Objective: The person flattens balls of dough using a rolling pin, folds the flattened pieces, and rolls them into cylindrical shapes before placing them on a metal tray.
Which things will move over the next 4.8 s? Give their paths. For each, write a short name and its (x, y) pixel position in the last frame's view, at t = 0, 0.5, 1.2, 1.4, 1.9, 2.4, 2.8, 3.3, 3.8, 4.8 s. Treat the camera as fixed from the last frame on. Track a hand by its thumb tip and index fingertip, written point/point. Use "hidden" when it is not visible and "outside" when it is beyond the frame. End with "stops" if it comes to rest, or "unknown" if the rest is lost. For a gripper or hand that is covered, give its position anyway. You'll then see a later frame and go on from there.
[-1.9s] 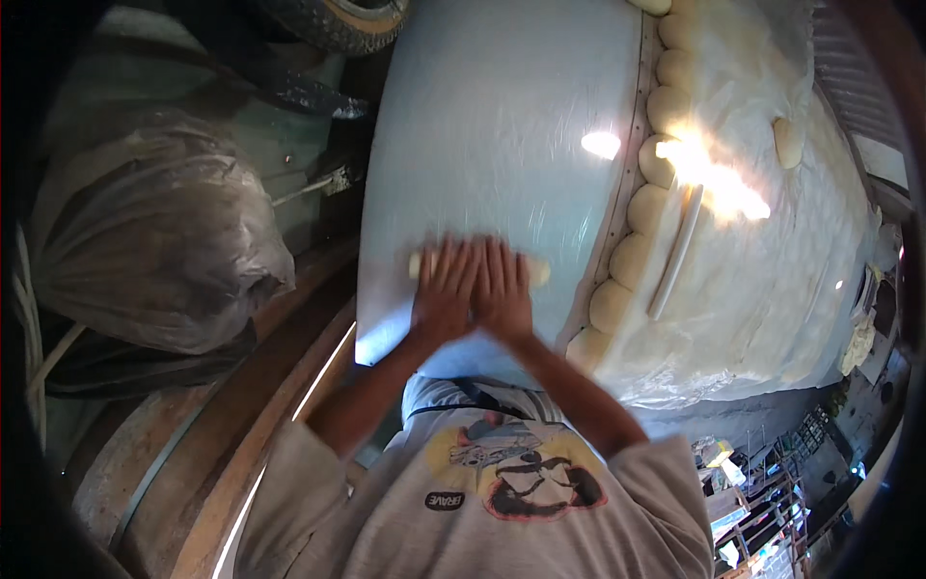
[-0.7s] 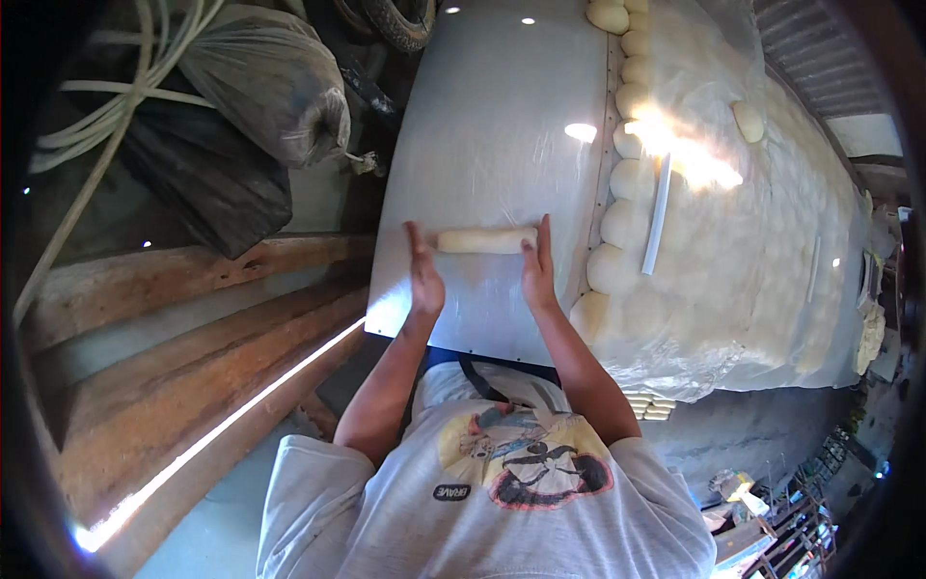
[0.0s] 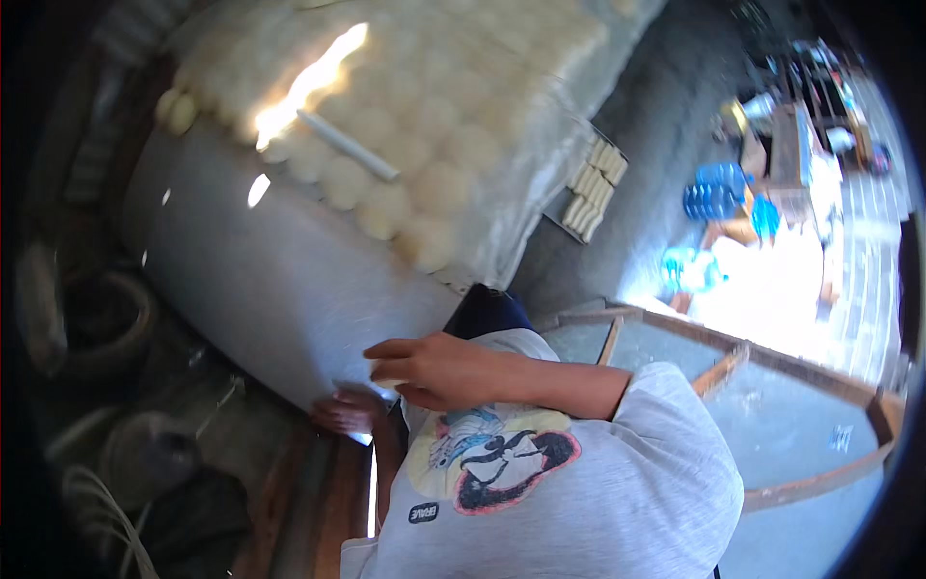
pale dough log: (391, 376) (594, 201) hidden hidden hidden hidden hidden hidden hidden hidden
pale dough piece: outside outside outside outside outside (370, 94) (129, 227) (311, 308) (302, 285) (297, 272)
white pipe rolling pin: (349, 145) (349, 145) (338, 136) (321, 133) (352, 139) (302, 183) (260, 366) (307, 358) (255, 274) (289, 288)
left hand: (336, 392)/(313, 399) (284, 381)/(277, 381) (364, 172)/(339, 165) (358, 171)/(348, 171) (387, 177)/(380, 170) (357, 208)/(346, 205) (307, 349)/(296, 350) (328, 383)/(309, 377) (224, 274)/(202, 277) (294, 287)/(251, 291)
right hand: (412, 390)/(384, 380) (587, 219)/(589, 218) (590, 158)/(593, 155) (477, 68)/(474, 59) outside (374, 94)/(355, 99) (262, 245)/(214, 290) (380, 315)/(354, 306) (252, 217)/(246, 190) (291, 246)/(276, 211)

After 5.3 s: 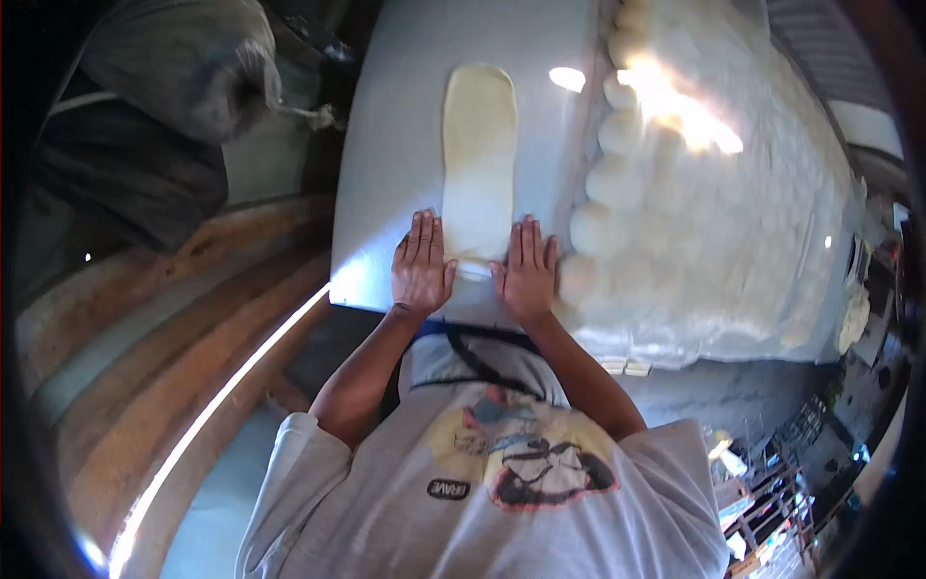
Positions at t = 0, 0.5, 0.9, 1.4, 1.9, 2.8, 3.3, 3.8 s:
pale dough piece: (479, 166) (483, 161) (483, 165) (490, 154) (464, 74) (469, 130) (468, 141) (467, 141)
white pipe rolling pin: (475, 271) (642, 159) (654, 171) stops
left hand: (453, 261)/(434, 221) (396, 224)/(377, 200) (475, 86)/(471, 52) (457, 90)/(460, 92) (417, 141)/(422, 137) (478, 263)/(478, 234) (445, 62)/(455, 53) (436, 98)/(442, 94)
right hand: (492, 263)/(517, 228) (629, 220)/(641, 207) (497, 86)/(503, 69) (534, 85)/(522, 85) (528, 145)/(513, 123) (492, 257)/(488, 243) (478, 51)/(467, 45) (497, 96)/(495, 91)

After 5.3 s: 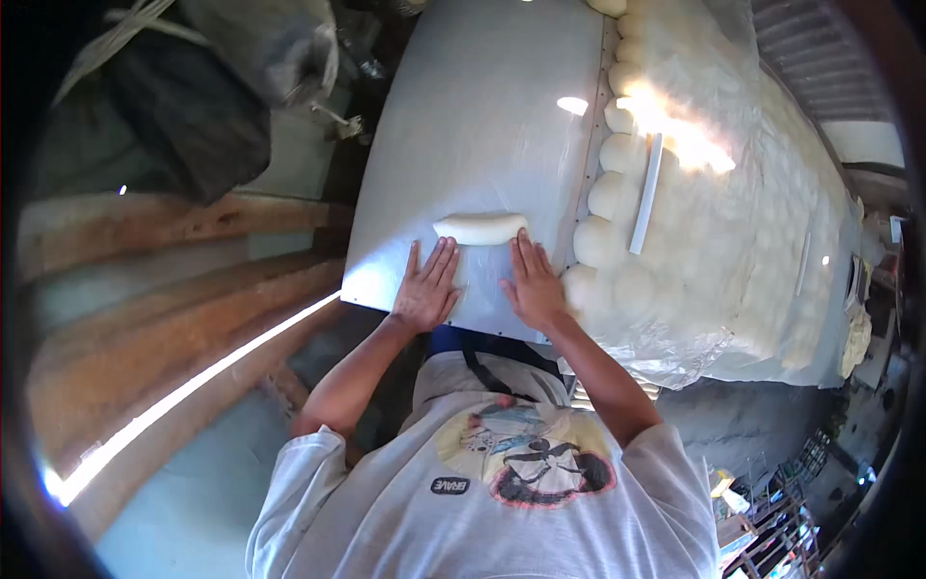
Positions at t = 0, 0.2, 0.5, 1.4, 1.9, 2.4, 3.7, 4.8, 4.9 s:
pale dough piece: (480, 227) (481, 230) (481, 240) (486, 147) (491, 160) (495, 165) (586, 418) (648, 398) (648, 398)
left hand: (463, 279)/(453, 235) (450, 270)/(445, 228) (445, 248)/(453, 217) (501, 102)/(469, 65) (463, 131)/(437, 92) (469, 143)/(449, 106) (393, 217)/(371, 194) (512, 269)/(496, 248) (537, 271)/(523, 250)
right hand: (503, 269)/(515, 232) (513, 254)/(524, 217) (514, 256)/(504, 221) (484, 97)/(505, 66) (525, 119)/(560, 98) (532, 140)/(559, 118) (584, 431)/(594, 410) (571, 408)/(566, 406) (587, 421)/(582, 419)

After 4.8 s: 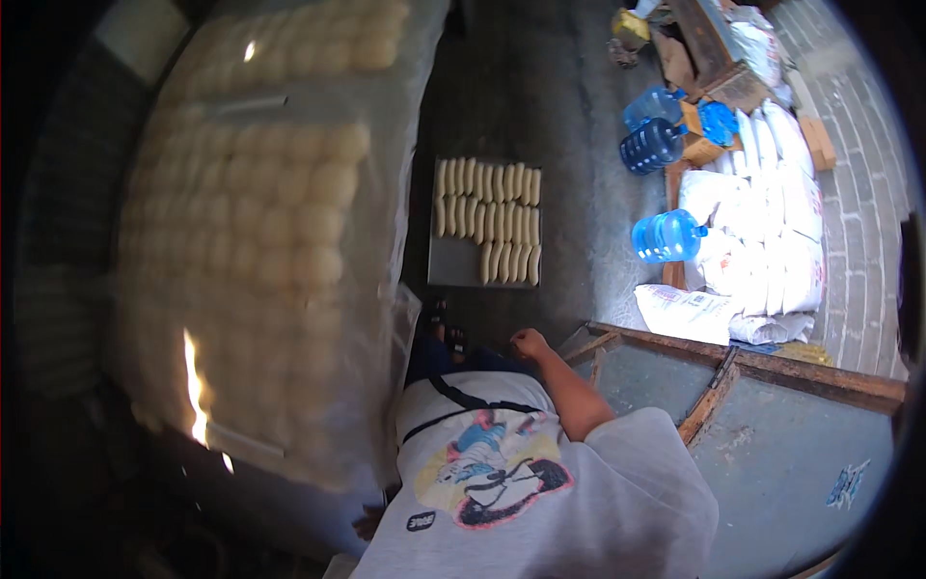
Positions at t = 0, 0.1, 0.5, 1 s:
left hand: (361, 459)/(348, 472) (359, 436)/(347, 446) (382, 381)/(374, 391) (455, 372)/(449, 382)
right hand: (508, 344)/(508, 347) (523, 324)/(521, 327) (567, 346)/(569, 352) (620, 245)/(620, 252)

